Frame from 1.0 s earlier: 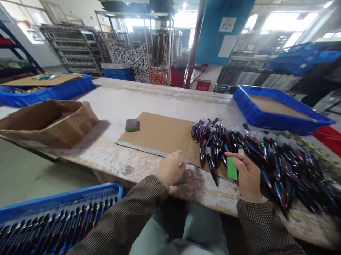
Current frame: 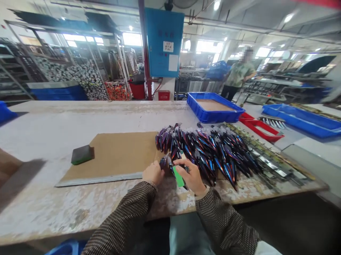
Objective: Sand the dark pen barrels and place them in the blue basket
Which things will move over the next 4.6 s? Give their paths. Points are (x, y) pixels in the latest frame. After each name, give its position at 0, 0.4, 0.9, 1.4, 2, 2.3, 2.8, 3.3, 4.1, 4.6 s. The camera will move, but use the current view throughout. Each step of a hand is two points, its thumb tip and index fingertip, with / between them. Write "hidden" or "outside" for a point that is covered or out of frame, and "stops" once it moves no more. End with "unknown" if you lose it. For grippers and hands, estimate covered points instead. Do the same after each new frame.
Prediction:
green sanding tool: (179, 177) (184, 175) (139, 194) (138, 184) (136, 184) (136, 184) (139, 185) (139, 184) (138, 181) (145, 181)
dark glossy pen barrel: (164, 164) (157, 163) (138, 219) (141, 217) (140, 217) (138, 219) (139, 221) (139, 221) (138, 222) (132, 230)
left hand: (163, 171)/(159, 167) (154, 174)/(151, 169) (141, 228)/(138, 224) (144, 229)/(141, 231) (145, 229)/(142, 231) (143, 229)/(140, 227) (145, 227)/(143, 218) (144, 227)/(144, 219) (144, 226)/(144, 217) (134, 217)/(144, 229)
right hand: (177, 166)/(174, 165) (182, 167)/(179, 165) (134, 186)/(134, 184) (130, 192)/(131, 190) (129, 193)/(130, 192) (131, 191)/(131, 189) (135, 189)/(137, 189) (135, 191)/(136, 190) (133, 188)/(135, 188) (140, 173)/(140, 173)

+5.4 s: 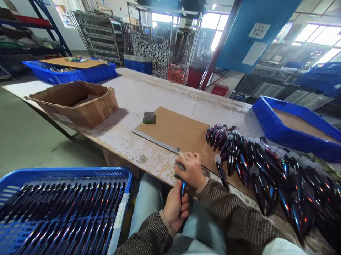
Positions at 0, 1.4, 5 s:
green sanding tool: (180, 161) (199, 163) (254, 177)
dark glossy pen barrel: (183, 188) (192, 188) hidden
left hand: (181, 176)/(186, 189) (193, 186)/(193, 195) (207, 178)/(203, 166)
right hand: (178, 158)/(179, 157) (194, 160)/(191, 160) (262, 170)/(255, 166)

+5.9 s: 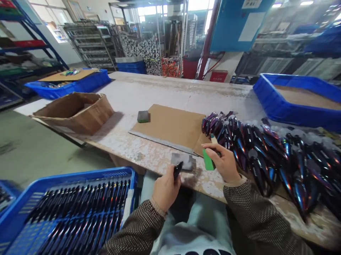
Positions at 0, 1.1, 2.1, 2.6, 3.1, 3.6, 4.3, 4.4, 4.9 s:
green sanding tool: (209, 159) (181, 147) (182, 158) (180, 149) (181, 145) (180, 148) (178, 147) (172, 156) (179, 155)
dark glossy pen barrel: (177, 170) (176, 173) (175, 174) (176, 171) (175, 173) (174, 174) (173, 179) (173, 182) (174, 178)
left hand: (176, 177)/(176, 169) (177, 181)/(175, 179) (177, 180)/(174, 178) (178, 180)/(175, 178) (177, 179)/(175, 178) (174, 169)/(179, 180) (174, 169)/(178, 179) (174, 169)/(178, 180) (175, 170)/(179, 183)
right hand: (208, 149)/(204, 148) (173, 152)/(174, 152) (177, 157)/(177, 157) (177, 152)/(178, 154) (178, 146)/(179, 148) (174, 150)/(175, 151) (172, 150)/(172, 152) (171, 152)/(171, 153) (177, 149)/(177, 151)

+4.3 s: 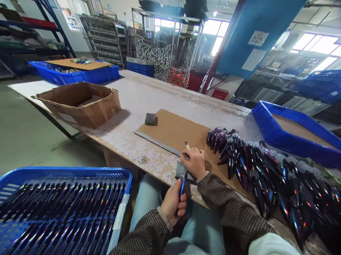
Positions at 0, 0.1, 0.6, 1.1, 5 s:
green sanding tool: (186, 154) (180, 163) (189, 162) (199, 169) (220, 175)
dark glossy pen barrel: (182, 186) (182, 190) (184, 185) (190, 192) (27, 217)
left hand: (181, 176)/(185, 188) (182, 176)/(184, 188) (183, 178)/(187, 191) (191, 183)/(193, 195) (34, 209)/(44, 202)
right hand: (180, 156)/(180, 158) (179, 158)/(179, 159) (187, 156)/(186, 158) (196, 161)/(192, 162) (219, 165)/(217, 166)

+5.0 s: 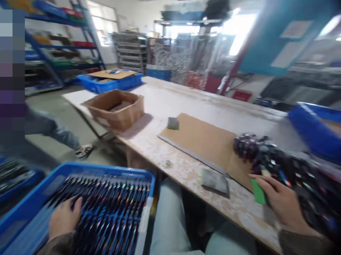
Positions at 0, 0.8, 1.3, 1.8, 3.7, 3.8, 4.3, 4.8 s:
green sanding tool: (258, 190) (283, 208) (282, 206) (280, 204) (237, 175) (231, 170) (212, 167) (208, 168)
bunch of dark pen barrels: (242, 145) (254, 138) (250, 135) (245, 145) (226, 143) stops
left hand: (79, 198)/(85, 193) (252, 144)/(246, 133) (252, 139)/(244, 132) (251, 139)/(247, 132) (211, 202)/(205, 193) (209, 201)/(205, 192) (207, 202)/(202, 198) (207, 201)/(203, 200)
right hand: (257, 179)/(252, 179) (285, 201)/(279, 195) unknown

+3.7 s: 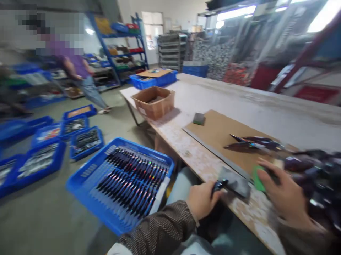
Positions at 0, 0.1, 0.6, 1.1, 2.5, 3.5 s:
green sanding tool: (260, 178) (254, 171) (232, 164) (227, 164) (231, 175) (233, 169)
left hand: (221, 195)/(218, 186) (220, 194)/(219, 185) (219, 195)/(215, 191) (219, 194)/(215, 192) (221, 195)/(220, 182) (224, 180)/(222, 197)
right hand: (258, 168)/(256, 162) (255, 165)/(253, 160) (224, 163)/(225, 160) (223, 165)/(223, 162) (228, 166)/(227, 163) (230, 163)/(230, 161)

